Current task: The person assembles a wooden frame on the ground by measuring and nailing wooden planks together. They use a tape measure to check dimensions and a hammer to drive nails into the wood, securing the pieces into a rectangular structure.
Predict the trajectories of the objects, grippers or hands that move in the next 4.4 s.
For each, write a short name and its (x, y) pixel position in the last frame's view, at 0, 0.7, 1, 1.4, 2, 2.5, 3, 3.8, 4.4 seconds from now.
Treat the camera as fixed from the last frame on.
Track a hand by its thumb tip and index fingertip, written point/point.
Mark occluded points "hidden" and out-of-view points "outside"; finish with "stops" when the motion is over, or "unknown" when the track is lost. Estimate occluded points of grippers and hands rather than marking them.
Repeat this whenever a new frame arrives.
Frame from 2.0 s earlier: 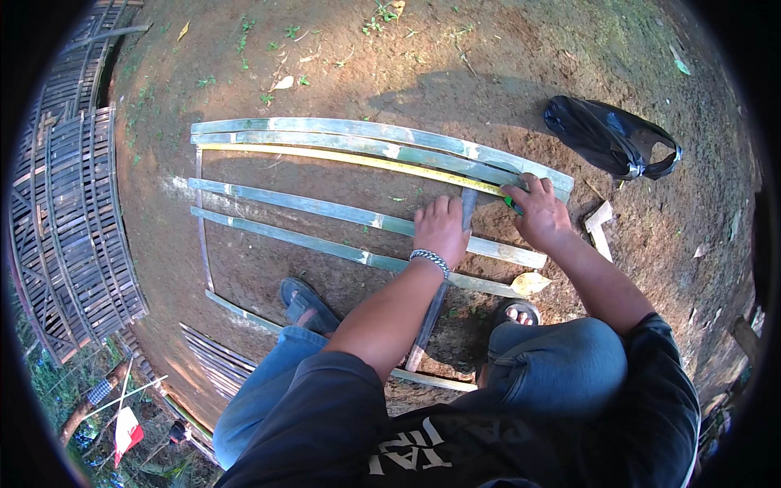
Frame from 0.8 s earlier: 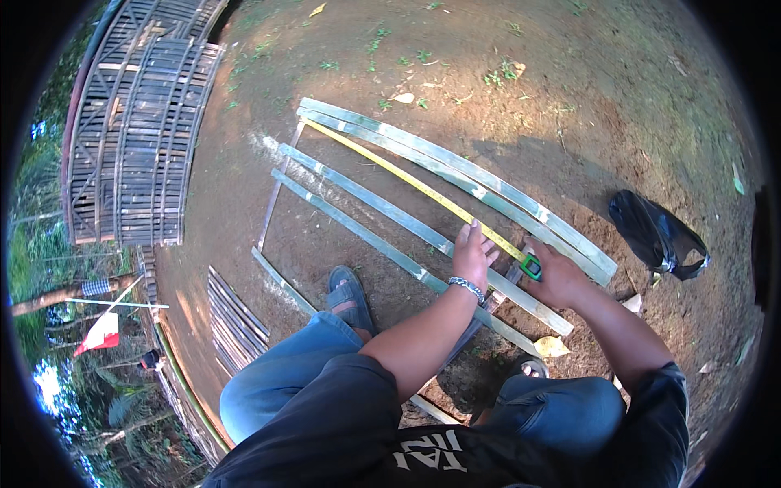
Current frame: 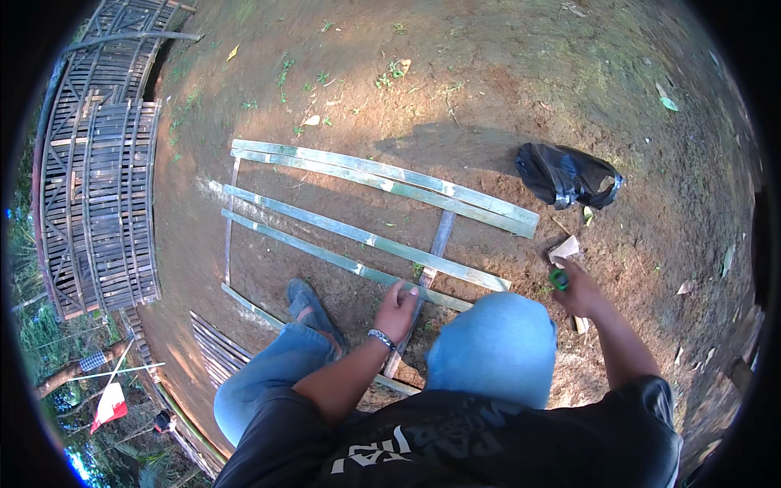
green tape measure: (559, 278) (614, 263) stops
left hand: (414, 291)/(402, 281) (455, 227)/(451, 177) (448, 225)/(455, 181) (444, 226)/(454, 185) (454, 204)/(450, 168) (455, 226)/(451, 171) stops
right hand: (554, 294)/(558, 252) (503, 225)/(504, 203) (469, 206)/(478, 188) (462, 205)/(470, 192) (468, 201)/(479, 183) (471, 197)/(493, 175) (505, 211)/(513, 193) (548, 166)/(550, 165) (563, 156)/(571, 156)

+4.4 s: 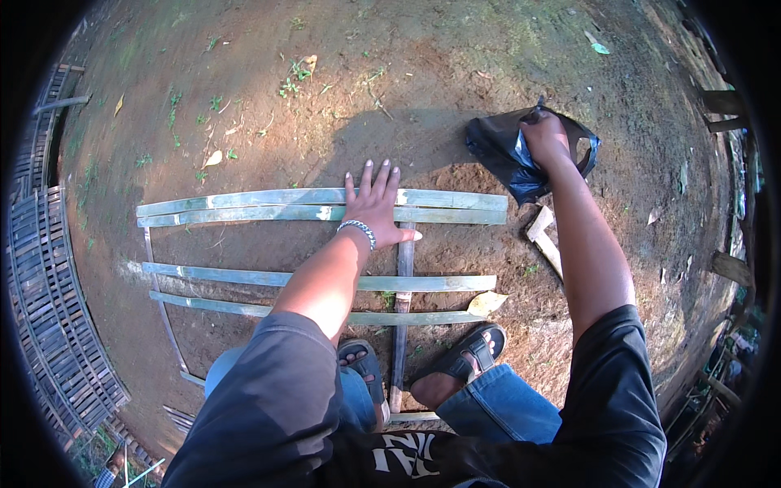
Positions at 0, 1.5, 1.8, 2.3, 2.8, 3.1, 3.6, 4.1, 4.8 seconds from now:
wooden-handled hatchet: (544, 240) (544, 240) (544, 240) (546, 243) (538, 271) (484, 257) (442, 225) (443, 226) (449, 224)
small metal nail: hidden (418, 216) (411, 197) stops
left hand: (413, 236)/(393, 169) (418, 218)/(415, 215) (409, 197)/(406, 196) (407, 199)/(406, 199) stops
right hand: (518, 126)/(523, 124) (473, 266)/(478, 250) (498, 263)/(504, 251) (548, 272)/(563, 254) (533, 300)/(539, 294) (492, 309)/(499, 292) (460, 277)/(466, 248) (462, 278)/(467, 249) (462, 272)/(469, 242)

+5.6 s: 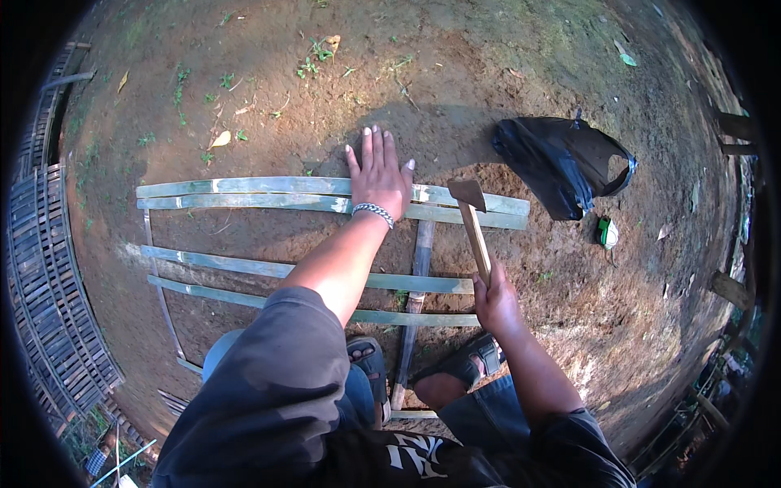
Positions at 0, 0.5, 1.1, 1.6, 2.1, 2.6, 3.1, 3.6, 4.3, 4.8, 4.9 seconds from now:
wooden-handled hatchet: (475, 232) (468, 231) (463, 236) (474, 230) (465, 226) (552, 257) (551, 265) stops
right hand: (476, 277)/(487, 252) (475, 278)/(484, 253) (473, 279)/(483, 257) (474, 275)/(484, 256) (481, 272)/(487, 256) (548, 290)/(566, 274) (464, 227)/(471, 212) (470, 228)/(476, 214) (577, 186)/(578, 175) (518, 142)/(518, 138) (516, 140)/(517, 137)

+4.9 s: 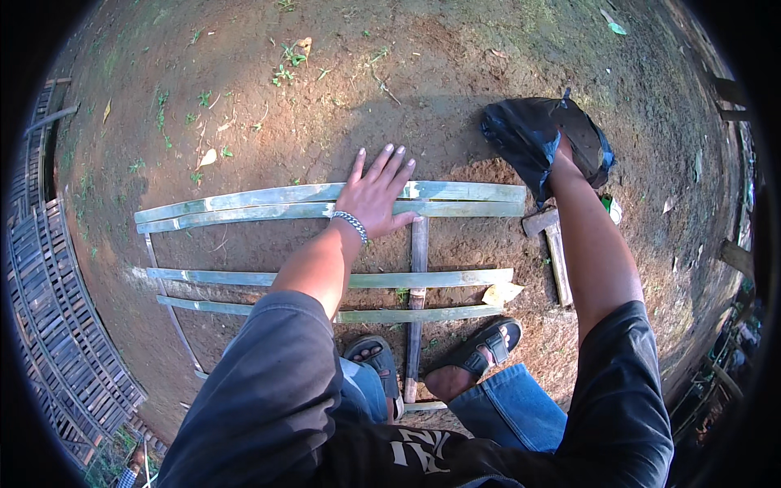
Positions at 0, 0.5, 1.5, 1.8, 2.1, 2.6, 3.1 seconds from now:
small metal nail: hidden (557, 133) (440, 275) (428, 216) stops
left hand: (416, 215)/(410, 161) (419, 215)/(413, 158) (435, 279)/(436, 272) (424, 217)/(421, 214) (421, 212)/(418, 208) stops
right hand: (509, 122)/(510, 118) (573, 144)/(576, 142) (440, 282)/(457, 257) (456, 266)/(472, 245) (448, 273)/(462, 253) (493, 271)/(505, 256) (450, 220)/(454, 200)

